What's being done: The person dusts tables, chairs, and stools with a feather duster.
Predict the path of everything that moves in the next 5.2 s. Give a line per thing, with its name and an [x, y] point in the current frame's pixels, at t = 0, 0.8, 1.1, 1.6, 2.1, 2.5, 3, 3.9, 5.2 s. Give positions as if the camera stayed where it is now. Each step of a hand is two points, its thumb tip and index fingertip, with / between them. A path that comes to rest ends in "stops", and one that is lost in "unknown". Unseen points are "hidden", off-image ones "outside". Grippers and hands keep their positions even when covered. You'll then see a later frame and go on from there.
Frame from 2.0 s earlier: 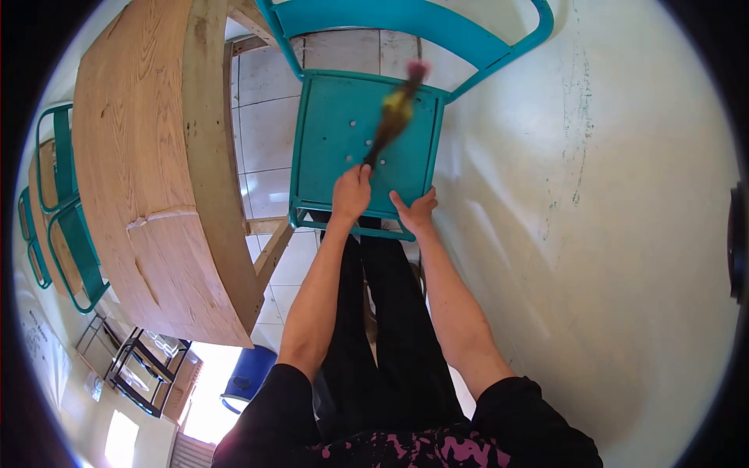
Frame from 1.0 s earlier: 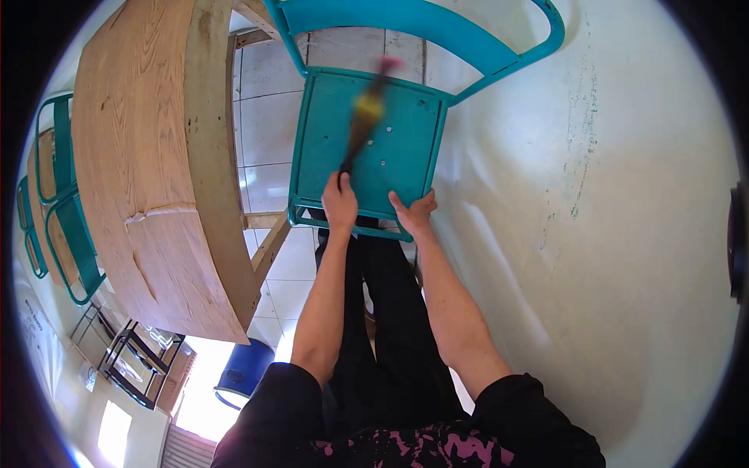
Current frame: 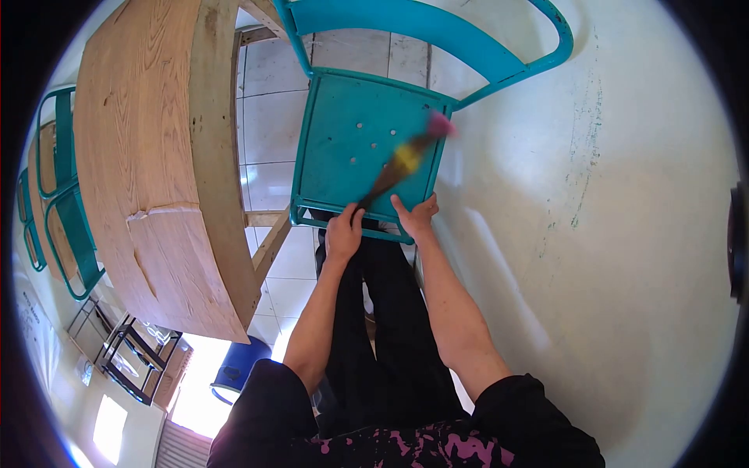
feather duster with yellow band and pink tip: [401, 164] [383, 178] [360, 175] [365, 178] [343, 140] [378, 136] [352, 158] [300, 191] [289, 195]
teal metal chair: [378, 126] [376, 127] [377, 125] [376, 125] [362, 104] [358, 109] stops
left hand: [357, 208]/[353, 206] [344, 224]/[340, 219] [338, 232]/[339, 231] [322, 221]/[322, 224] [312, 193]/[314, 194] [335, 182]/[333, 179] [323, 210]/[323, 214] [301, 247]/[303, 254] [308, 253]/[310, 254]
right hand: [390, 197]/[432, 193] [390, 198]/[431, 191] [391, 197]/[433, 191] [404, 222]/[408, 225] [399, 196]/[404, 203] [389, 196]/[394, 204] [389, 197]/[397, 204] [385, 224]/[401, 222] [404, 230]/[417, 230]

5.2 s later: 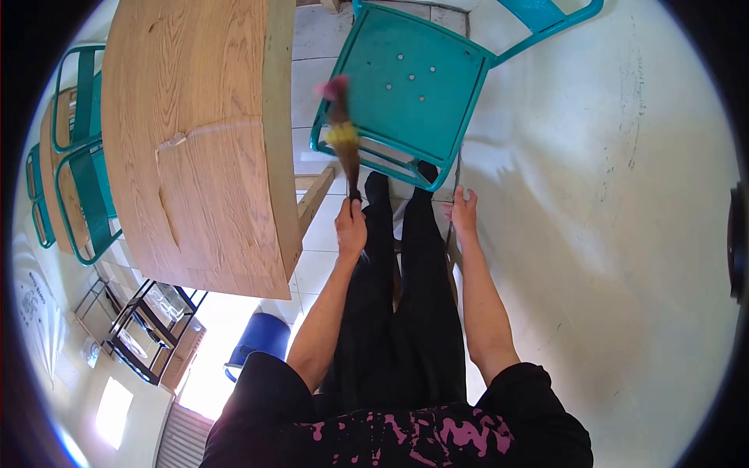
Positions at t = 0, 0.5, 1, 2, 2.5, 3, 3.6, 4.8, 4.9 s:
feather duster with yellow band and pink tip: [343, 140] [375, 125] [428, 147] [378, 41] [422, 40] [449, 86] [374, 63] [333, 142] [387, 162]
left hand: [361, 203]/[360, 205] [371, 190]/[368, 187] [381, 173]/[378, 173] [393, 100]/[393, 104] [412, 91]/[410, 97] [393, 107]/[388, 113] [380, 123]/[379, 135] [347, 202]/[348, 208] [356, 211]/[355, 216]
right hand: [460, 185]/[467, 190] [461, 184]/[467, 189] [464, 177]/[468, 181] [474, 164]/[465, 174] [473, 168]/[462, 178] [470, 173]/[462, 182] [463, 181]/[454, 189] [451, 189]/[442, 199] [449, 190]/[441, 200]

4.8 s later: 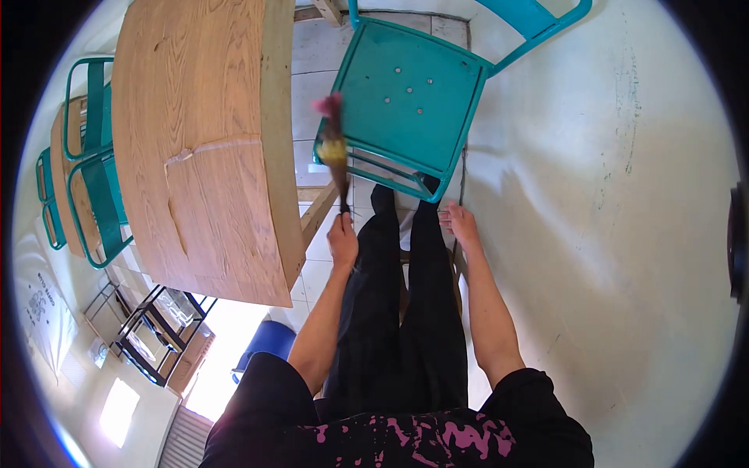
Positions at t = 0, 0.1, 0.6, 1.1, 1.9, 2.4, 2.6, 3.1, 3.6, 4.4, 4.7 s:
feather duster with yellow band and pink tip: [335, 156] [387, 174] [399, 183] [338, 145] [430, 109] [384, 56] [374, 75] [296, 75] [221, 95] stops
left hand: [348, 214]/[350, 220] [358, 223]/[357, 227] [359, 226]/[355, 229] [357, 206]/[359, 208] [393, 148]/[387, 155] [381, 104]/[374, 112] [365, 126]/[364, 136] [252, 194]/[247, 179] [225, 205]/[184, 197] [451, 166]/[400, 165] [438, 156]/[381, 164]
right hand: [451, 200]/[444, 210] [449, 201]/[442, 211] [442, 201]/[437, 209] [441, 200]/[436, 209] [456, 193]/[449, 204] [466, 177]/[458, 188] [457, 175]/[450, 184] [437, 193]/[444, 192] [471, 201]/[469, 199] [512, 42]/[535, 39] [523, 53]/[532, 52]

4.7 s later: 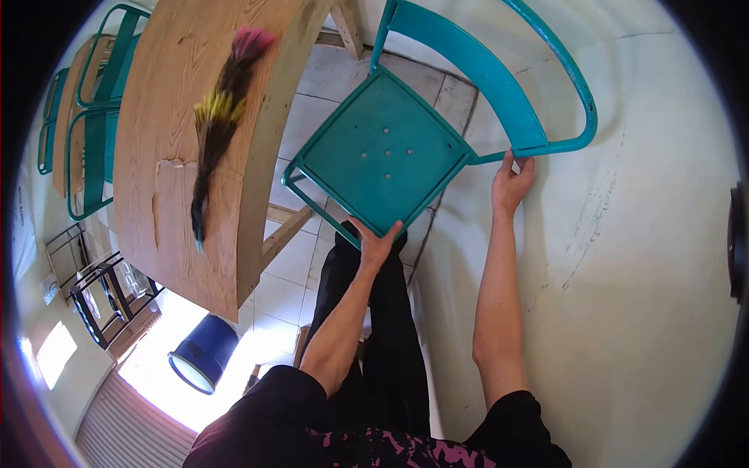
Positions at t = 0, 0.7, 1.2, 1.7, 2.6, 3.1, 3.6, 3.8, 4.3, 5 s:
feather duster with yellow band and pink tip: [218, 121] [218, 121] [218, 121] [218, 121] [218, 121] [223, 120] [240, 157] [254, 199] [302, 335] [327, 355]
teal metal chair: [401, 140] [388, 124] [377, 134] [367, 136] [362, 131] [353, 143] stops
left hand: [399, 224]/[347, 216] [336, 160]/[304, 151] [412, 233]/[434, 236] [402, 234]/[421, 242] [300, 257]/[312, 252] [185, 218]/[169, 196] [206, 256]/[212, 231] [216, 287]/[218, 270] [255, 370]/[246, 361] [298, 369]/[300, 365]
right hand: [508, 150]/[518, 149] [438, 218]/[452, 214] [564, 182]/[535, 159] [539, 163]/[515, 149] [527, 149]/[515, 137] [427, 365]/[431, 340] [346, 424]/[341, 401] [323, 422]/[318, 401] [292, 413]/[290, 403] [297, 388]/[296, 381]

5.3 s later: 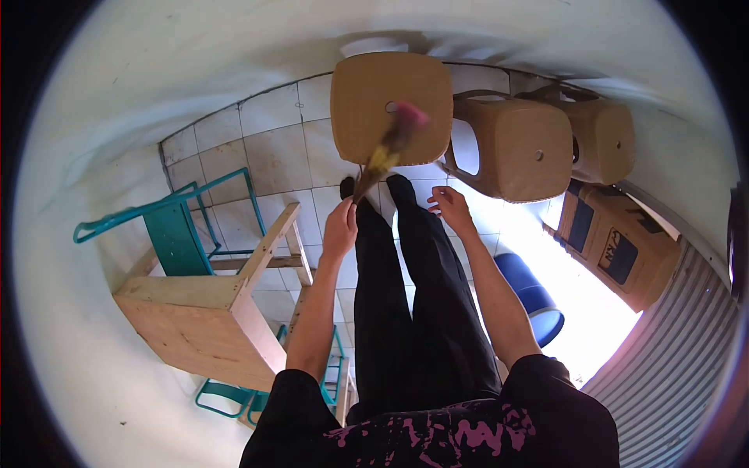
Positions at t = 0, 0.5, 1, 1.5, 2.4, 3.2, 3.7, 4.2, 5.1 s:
feather duster with yellow band and pink tip: [382, 160] [359, 125] [363, 93] [389, 139] [348, 89] [308, 123] [305, 111] [333, 123] [384, 113]
left hand: [348, 203]/[350, 199] [320, 156]/[322, 154] [319, 128]/[321, 123] [338, 114]/[336, 112] [295, 104]/[292, 105] [256, 132]/[252, 130] [254, 126]/[251, 124] [277, 118]/[270, 119] [330, 107]/[319, 108]
right hand: [434, 190]/[431, 192] [399, 166]/[395, 170] [380, 162]/[382, 164] [385, 196]/[379, 199] [375, 187]/[371, 192] [372, 189]/[370, 194] [374, 191]/[371, 196] [376, 192]/[373, 196] [391, 202]/[387, 205]

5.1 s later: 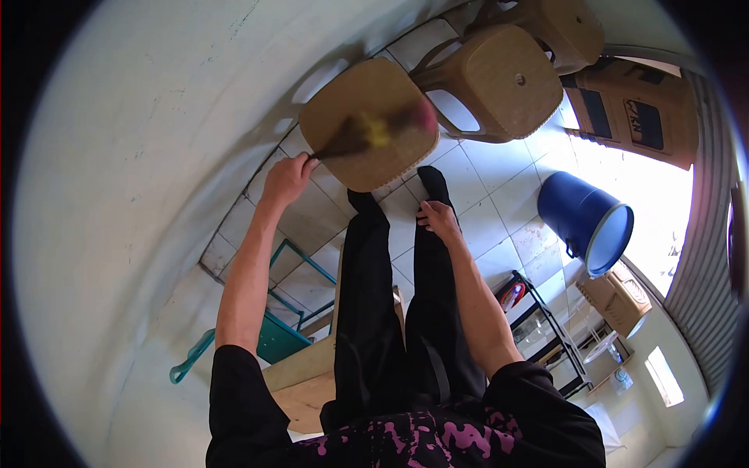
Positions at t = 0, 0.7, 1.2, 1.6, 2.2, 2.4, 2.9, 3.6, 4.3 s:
feather duster with yellow band and pink tip: [365, 132] [371, 140] [373, 181] [376, 196] [438, 177] [393, 205] [422, 167] [408, 147] [381, 134]
left hand: [317, 162]/[308, 168] [362, 192]/[362, 198] [386, 234]/[389, 236] [396, 243]/[396, 243] [446, 226]/[446, 227] [438, 229]/[440, 231] [438, 218]/[438, 220] [426, 196]/[430, 201] [415, 171]/[419, 176]
right hand: [422, 202]/[420, 205] [488, 179]/[484, 181] [482, 198]/[480, 200] [472, 198]/[471, 200] [498, 178]/[497, 181] [498, 174]/[498, 177] [491, 160]/[492, 164] unknown

